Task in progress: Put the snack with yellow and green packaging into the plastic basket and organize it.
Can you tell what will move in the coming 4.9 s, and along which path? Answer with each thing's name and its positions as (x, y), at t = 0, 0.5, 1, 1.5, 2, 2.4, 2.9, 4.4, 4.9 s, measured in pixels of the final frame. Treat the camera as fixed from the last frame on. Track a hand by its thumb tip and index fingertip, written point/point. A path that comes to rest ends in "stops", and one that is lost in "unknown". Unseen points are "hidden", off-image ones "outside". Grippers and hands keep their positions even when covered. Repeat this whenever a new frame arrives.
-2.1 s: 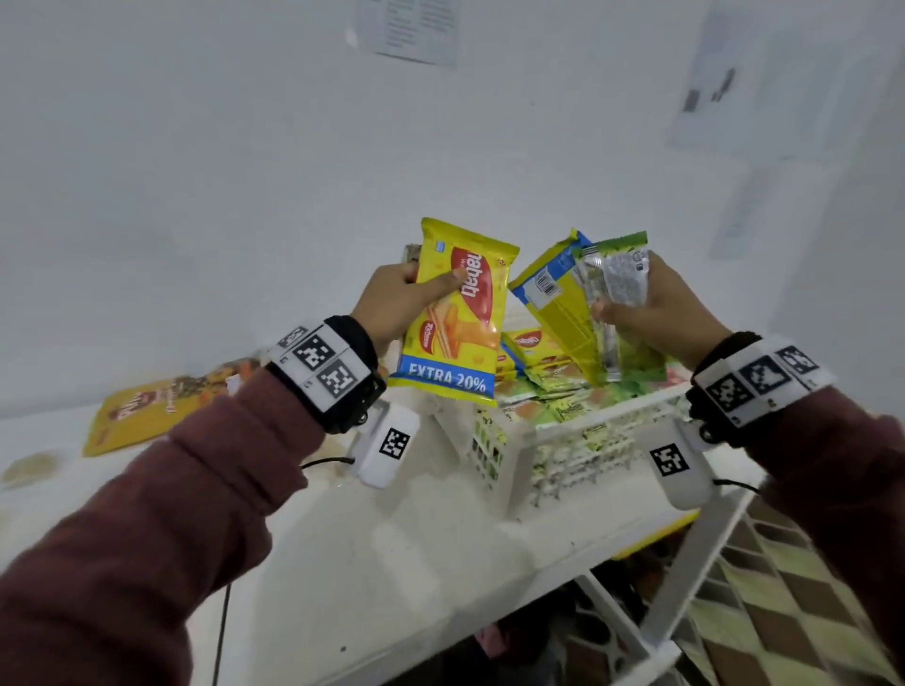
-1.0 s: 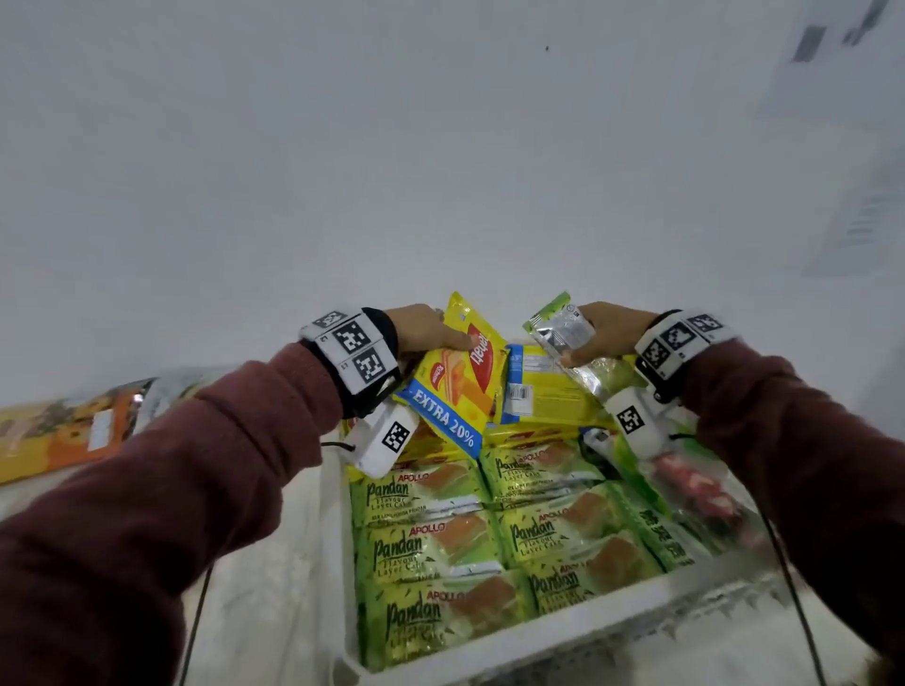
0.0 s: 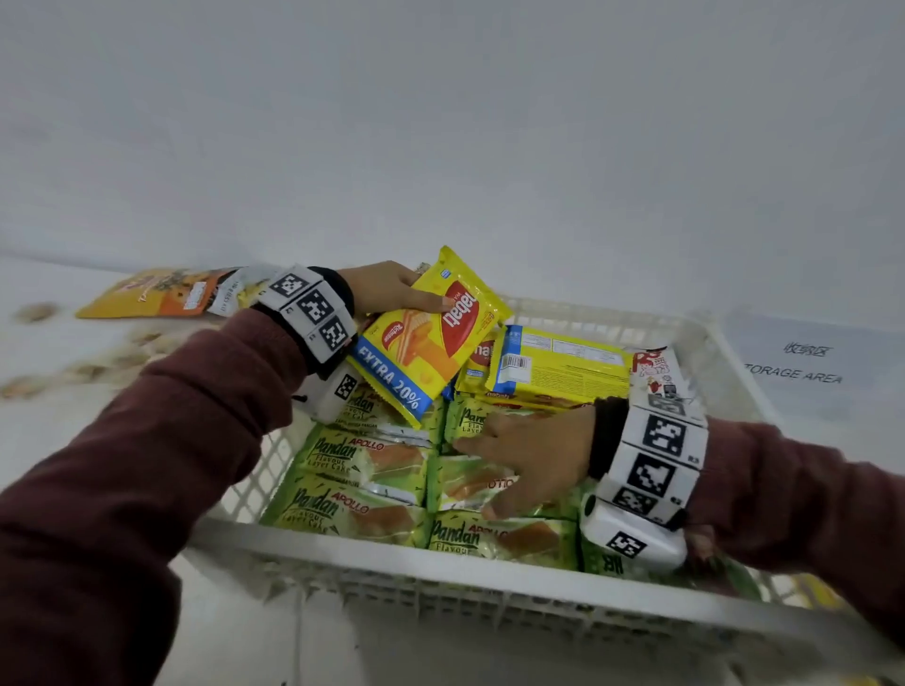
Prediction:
yellow Nabati wafer pack: (428, 337) (431, 338) (432, 339) (432, 338) (434, 339) (448, 312) (468, 475) (451, 421) (456, 226)
yellow Nabati wafer pack: (561, 368) (561, 368) (561, 368) (561, 368) (561, 368) (561, 368) (546, 363) (601, 313) (555, 292)
green Pandan cake packet: (488, 484) (496, 484) (507, 521) (520, 499) (540, 489) stops
Kellogg's Coco Pops box: hidden hidden hidden hidden hidden hidden (511, 398) (461, 452) (461, 452)
left hand: (450, 301)/(428, 316) (452, 298)/(425, 318) (453, 300)/(426, 318) (452, 301)/(429, 321) (458, 298)/(439, 317) (486, 276)/(458, 288) (509, 458)/(495, 451) (492, 356)/(508, 338) (416, 174)/(413, 164)
right hand: (490, 511)/(450, 446) (504, 506)/(456, 447) (478, 500)/(410, 475) (487, 443)/(472, 438) (520, 464)/(549, 448) (550, 381)/(554, 365) (570, 411)/(548, 346) (591, 286)/(589, 279) (581, 286)/(594, 221)

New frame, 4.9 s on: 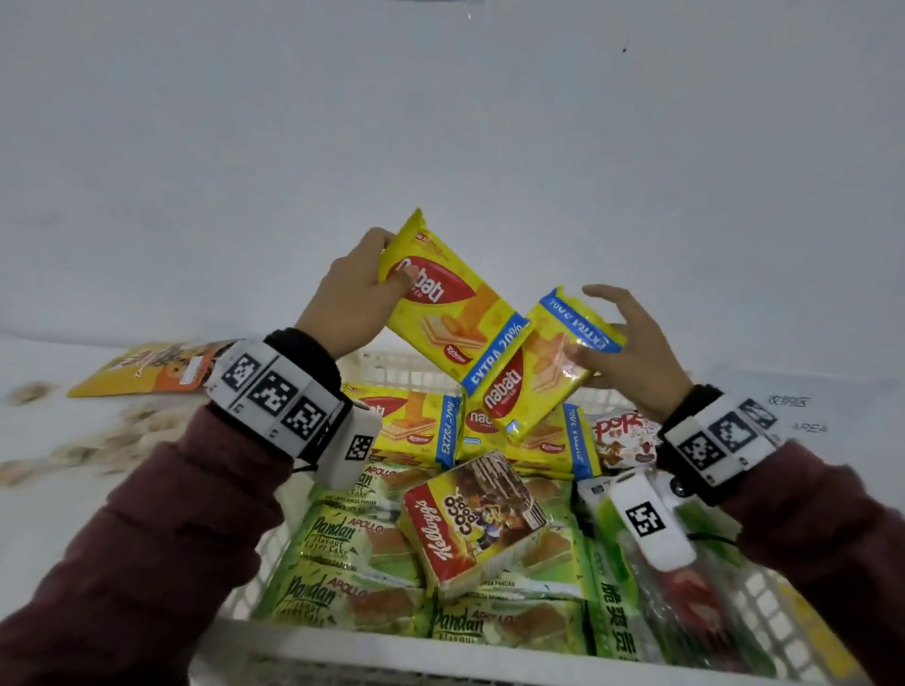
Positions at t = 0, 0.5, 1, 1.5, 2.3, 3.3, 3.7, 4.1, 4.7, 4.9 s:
yellow Nabati wafer pack: (450, 306) (425, 303) (415, 313) (411, 329) (404, 412) (415, 409) (390, 402) stops
yellow Nabati wafer pack: (544, 365) (522, 416) (515, 425) (505, 417) (510, 412) (512, 414) (527, 417) stops
Kellogg's Coco Pops box: (474, 519) (474, 519) (474, 519) (474, 519) (474, 519) (474, 519) (447, 545) (437, 549) (637, 404) (637, 421)
left hand: (412, 263)/(408, 252) (377, 274)/(402, 244) (365, 280)/(382, 253) (369, 299)/(385, 277) (394, 426)/(403, 360) (382, 433)/(403, 373) (414, 457)/(482, 382) (425, 454)/(489, 395) (521, 463)/(563, 410) (515, 455)/(561, 407)
right hand: (568, 356)/(574, 296) (547, 418)/(570, 389) (535, 473)/(495, 402) (512, 456)/(485, 389) (530, 463)/(492, 387) (527, 464)/(490, 384) (505, 568)/(402, 485) (491, 571)/(397, 476) (599, 398)/(657, 359) (598, 419)/(651, 391)

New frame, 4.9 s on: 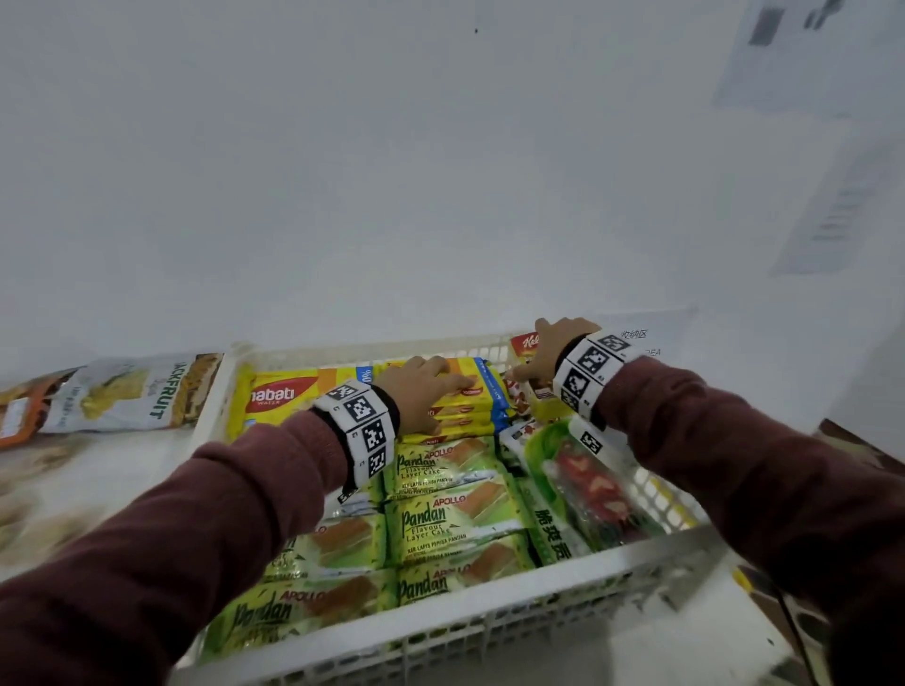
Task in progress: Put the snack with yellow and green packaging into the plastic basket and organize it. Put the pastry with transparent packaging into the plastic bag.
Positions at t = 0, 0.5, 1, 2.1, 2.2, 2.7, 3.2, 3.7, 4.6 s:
Kellogg's Coco Pops box: (537, 371) (532, 387) (535, 383) (536, 391) (536, 391) (536, 391) (536, 391) hidden hidden
left hand: (441, 425)/(474, 371) (453, 430)/(473, 371) (462, 542)/(505, 459) (242, 395)/(218, 349) (252, 405)/(222, 355) (250, 406)/(237, 363) (241, 419)/(224, 383) (151, 558)/(161, 483) outside
right hand: (508, 375)/(544, 342) (498, 381)/(542, 350) (533, 403)/(522, 368) (324, 577)/(260, 520) (321, 571)/(257, 521) (396, 467)/(356, 441) (446, 405)/(426, 380) (342, 542)/(322, 470) outside

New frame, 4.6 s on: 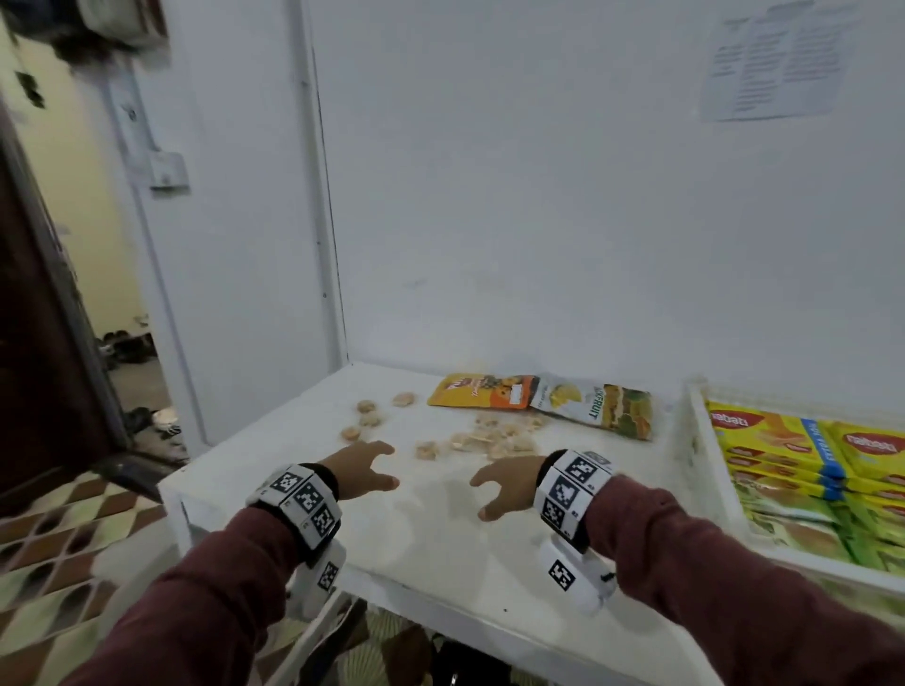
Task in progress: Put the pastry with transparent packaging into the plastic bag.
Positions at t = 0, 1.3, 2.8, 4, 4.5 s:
bunch of clear-wrapped pastries: (492, 436) (492, 436) (499, 458) (493, 464) (499, 469)
left hand: (393, 482)/(386, 449) (346, 455)/(356, 398) (476, 425)/(496, 399) (481, 408)/(489, 395) (497, 435)/(510, 416)
right hand: (475, 511)/(470, 477) (380, 411)/(391, 382) (516, 418)/(531, 416) (508, 436)/(510, 417) (521, 452)/(528, 422)

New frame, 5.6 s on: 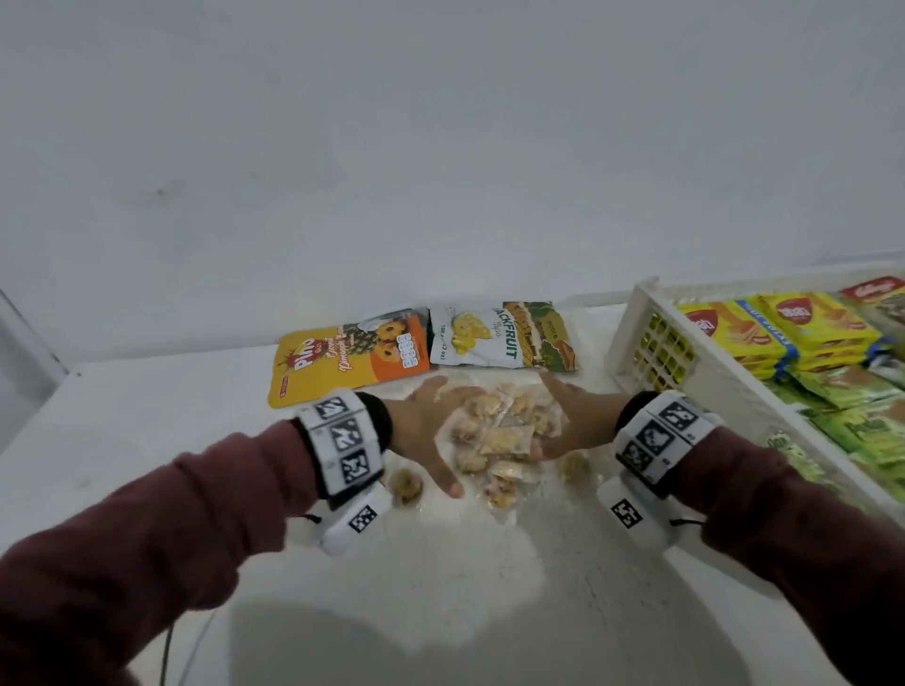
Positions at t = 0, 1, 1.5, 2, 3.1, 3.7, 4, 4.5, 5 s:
jackfruit chips pouch: (502, 337) (502, 337) (503, 334) (501, 327) (274, 463) (204, 450) (167, 456) (163, 456) (142, 465)
bunch of clear-wrapped pastries: (499, 441) (511, 430) (523, 427) stops
left hand: (450, 495)/(470, 394) (470, 455)/(474, 369) (459, 347)/(455, 325) (460, 330)/(455, 317) (217, 498)/(217, 435) (296, 465)/(295, 473) (266, 441)/(243, 467) (240, 442)/(249, 455) (223, 449)/(228, 466)
right hand: (531, 458)/(541, 367) (543, 488)/(536, 396) (538, 340)/(548, 330) (568, 346)/(552, 324) (346, 485)/(343, 463) (331, 472)/(303, 448) (311, 475)/(278, 452) (299, 474)/(262, 455) (241, 504)/(256, 496)

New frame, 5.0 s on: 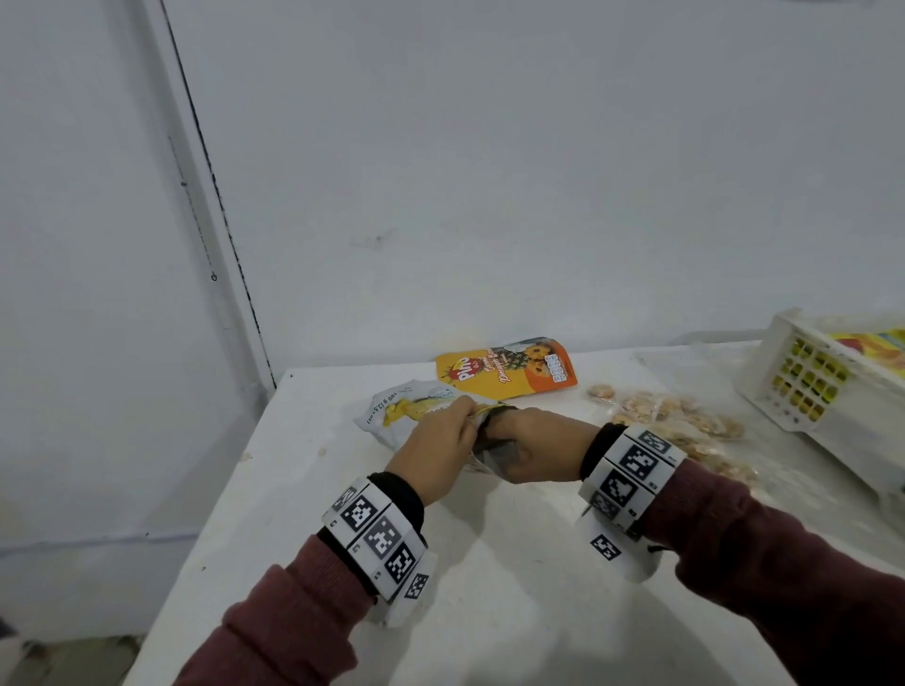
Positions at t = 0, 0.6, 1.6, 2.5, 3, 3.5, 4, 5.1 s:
jackfruit chips pouch: (424, 417) (419, 420) (433, 345) (492, 419) (523, 418) stops
clear-wrapped pastry: (601, 392) (601, 392) (601, 392) (601, 392) (601, 392) hidden hidden (634, 366)
small clear plastic bag: hidden hidden (594, 442) (619, 458) (666, 400) (667, 388) (660, 377) (626, 380)
left hand: (471, 414)/(476, 427) (457, 408)/(461, 416) (400, 354)/(403, 361) (537, 441)/(523, 433) (563, 370)/(558, 396) (643, 352)/(652, 347) (639, 378)/(651, 345) (624, 376)/(614, 351)
right hand: (486, 456)/(484, 457) (487, 450)/(491, 465) (594, 430)/(596, 430) (614, 443)/(591, 430) (669, 374)/(683, 379) (688, 381)/(658, 336) (678, 366)/(661, 360) (697, 344)/(677, 345)

